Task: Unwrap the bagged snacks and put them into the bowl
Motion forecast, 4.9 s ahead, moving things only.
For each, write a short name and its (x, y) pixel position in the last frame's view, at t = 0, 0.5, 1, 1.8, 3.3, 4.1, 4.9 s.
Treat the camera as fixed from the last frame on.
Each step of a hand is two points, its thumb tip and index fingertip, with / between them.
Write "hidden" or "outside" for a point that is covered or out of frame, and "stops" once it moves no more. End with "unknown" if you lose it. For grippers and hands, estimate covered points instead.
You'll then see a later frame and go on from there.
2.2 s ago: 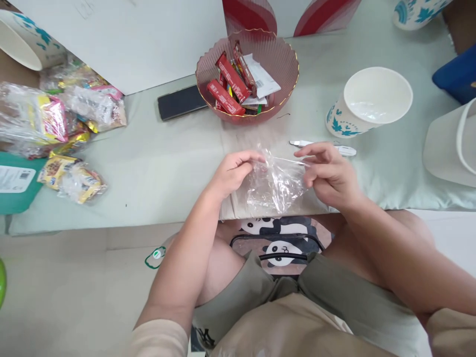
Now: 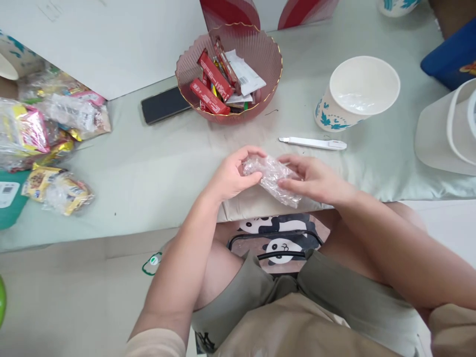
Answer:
clear plastic wrap: (271, 178) (274, 166) (414, 54) hidden hidden hidden (352, 91)
clear plastic wrap: (74, 112) (74, 112) (74, 112) (74, 112) (74, 112) (238, 147) (263, 146)
brown and white snack packets: hidden hidden hidden hidden hidden (225, 152) (264, 143)
white craft knife: (315, 143) (315, 143) (315, 143) (315, 143) (315, 143) hidden (289, 152)
left hand: (261, 173)/(263, 157) (273, 177)/(282, 161) (273, 158)/(272, 150) (228, 145)/(230, 152) (195, 155)/(197, 162) (216, 172)/(225, 147) (263, 146)/(262, 132)
right hand: (277, 183)/(277, 172) (275, 177)/(274, 173) (389, 96)/(392, 89) (284, 49)/(294, 55) (124, 124)/(110, 95) (234, 179)/(228, 131) (294, 155)/(286, 163)

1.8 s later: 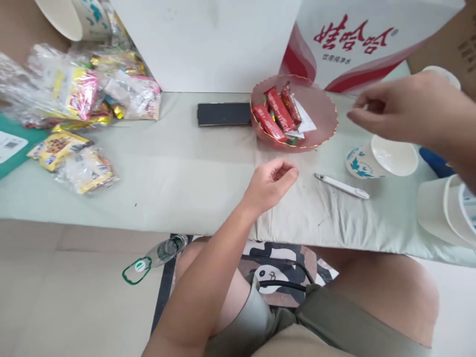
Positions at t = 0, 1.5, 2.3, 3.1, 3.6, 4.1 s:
clear plastic wrap: (130, 91) (130, 91) (301, 174) (309, 176) (283, 166) (283, 181)
brown and white snack packets: hidden hidden (298, 177) (314, 175) (289, 167) (286, 182)
white craft knife: (343, 185) (343, 185) hidden (338, 190) (330, 193) (337, 177)
left hand: (299, 171)/(296, 177) (265, 171)/(263, 177) (306, 195)/(298, 173) (318, 179)/(310, 165) (293, 169)/(280, 148) (286, 192)/(287, 168)
right hand: (352, 112)/(360, 120) (181, 119)/(177, 91) (285, 200)/(306, 161) (344, 194)/(330, 197) (334, 197)/(330, 207) (337, 185)/(330, 178)

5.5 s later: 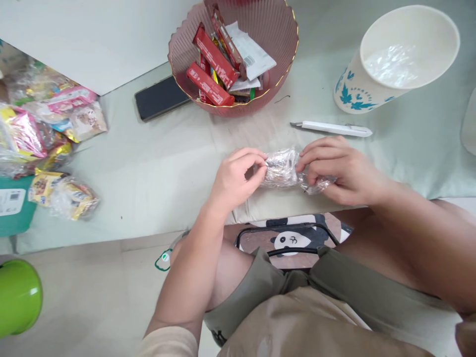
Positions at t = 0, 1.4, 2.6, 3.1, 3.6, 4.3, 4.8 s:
clear plastic wrap: (286, 170) (250, 163) (300, 168) (285, 171) (307, 166) (256, 161) (251, 153)
brown and white snack packets: (280, 170) (272, 171) (278, 165) (291, 167) (293, 168) (285, 177) (279, 174)
left hand: (263, 167)/(265, 174) (227, 147)/(224, 157) (238, 160)/(235, 168) (255, 196)/(255, 163) (254, 168)/(254, 171) (213, 132)/(216, 151) (204, 129)/(206, 145)
right hand: (311, 183)/(313, 189) (294, 178)/(281, 159) (341, 135)/(335, 140) (324, 167)/(314, 142) unknown

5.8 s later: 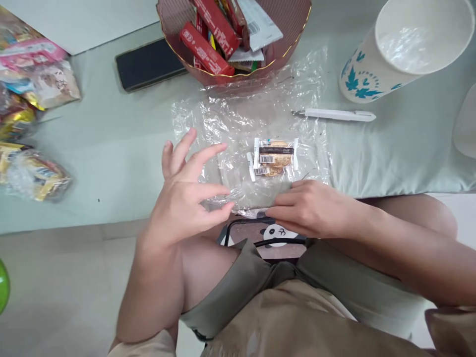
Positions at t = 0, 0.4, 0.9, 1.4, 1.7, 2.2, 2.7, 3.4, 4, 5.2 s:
clear plastic wrap: (253, 134) (254, 157) (254, 157) (254, 157) (254, 157) (254, 157) (254, 157) (282, 148) (268, 137) (290, 153)
brown and white snack packets: (273, 159) (269, 159) (278, 164) (272, 170) (292, 165) outside outside stops
left hand: (227, 195)/(225, 199) (204, 182)/(204, 199) (251, 132)/(257, 128) (254, 131)/(259, 131) (254, 133)/(260, 130) (261, 155)/(263, 131) (264, 165)/(271, 142) (218, 125)/(213, 127) (177, 88)/(170, 103) (208, 114)/(193, 127)
right hand: (276, 219)/(275, 217) (270, 168)/(259, 146) (274, 177)/(265, 146) (271, 177)/(262, 158) (286, 180)/(280, 150) (247, 3)/outside (306, 122)/(322, 84) (356, 90)/(380, 57) (318, 118)/(312, 119) unknown

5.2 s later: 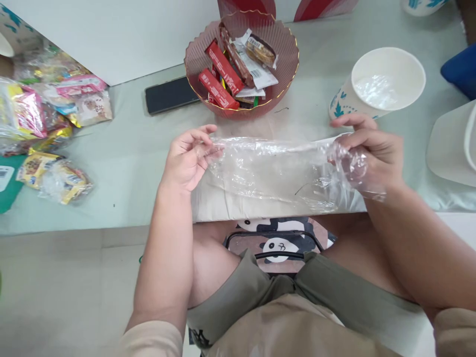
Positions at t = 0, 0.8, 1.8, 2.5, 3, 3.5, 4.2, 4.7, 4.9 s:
clear plastic wrap: (283, 171) (265, 164) (274, 152) (274, 156) (261, 162) (289, 176) (295, 189) (287, 164) (332, 153)
left hand: (218, 138)/(205, 147) (215, 137)/(207, 132) (228, 150)/(217, 147) (204, 133)/(200, 141) (215, 146)/(207, 132) (235, 162)/(235, 140) (294, 177)/(294, 169) (288, 168)/(274, 141) (270, 140)/(260, 129)

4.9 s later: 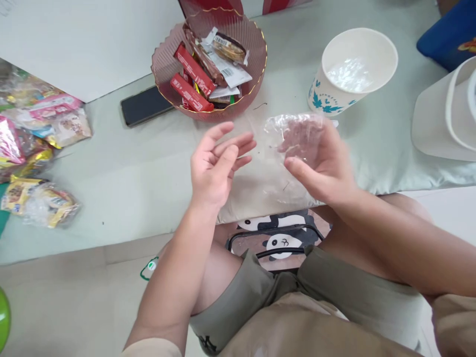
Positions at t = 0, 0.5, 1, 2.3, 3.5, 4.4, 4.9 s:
clear plastic wrap: (292, 149) (271, 156) (253, 157) (267, 169) hidden hidden hidden
left hand: (242, 141)/(235, 129) (271, 153)/(259, 149) (251, 140)/(241, 148) (252, 140)/(261, 150) (257, 153)/(255, 153) (80, 186)/(92, 195) (90, 182)/(85, 193)
right hand: (275, 161)/(275, 136) (278, 161)/(262, 150) (261, 166)/(261, 137) (286, 158)/(274, 167) (345, 30)/(333, 90) (71, 156)/(36, 134) (21, 141)/(32, 129)

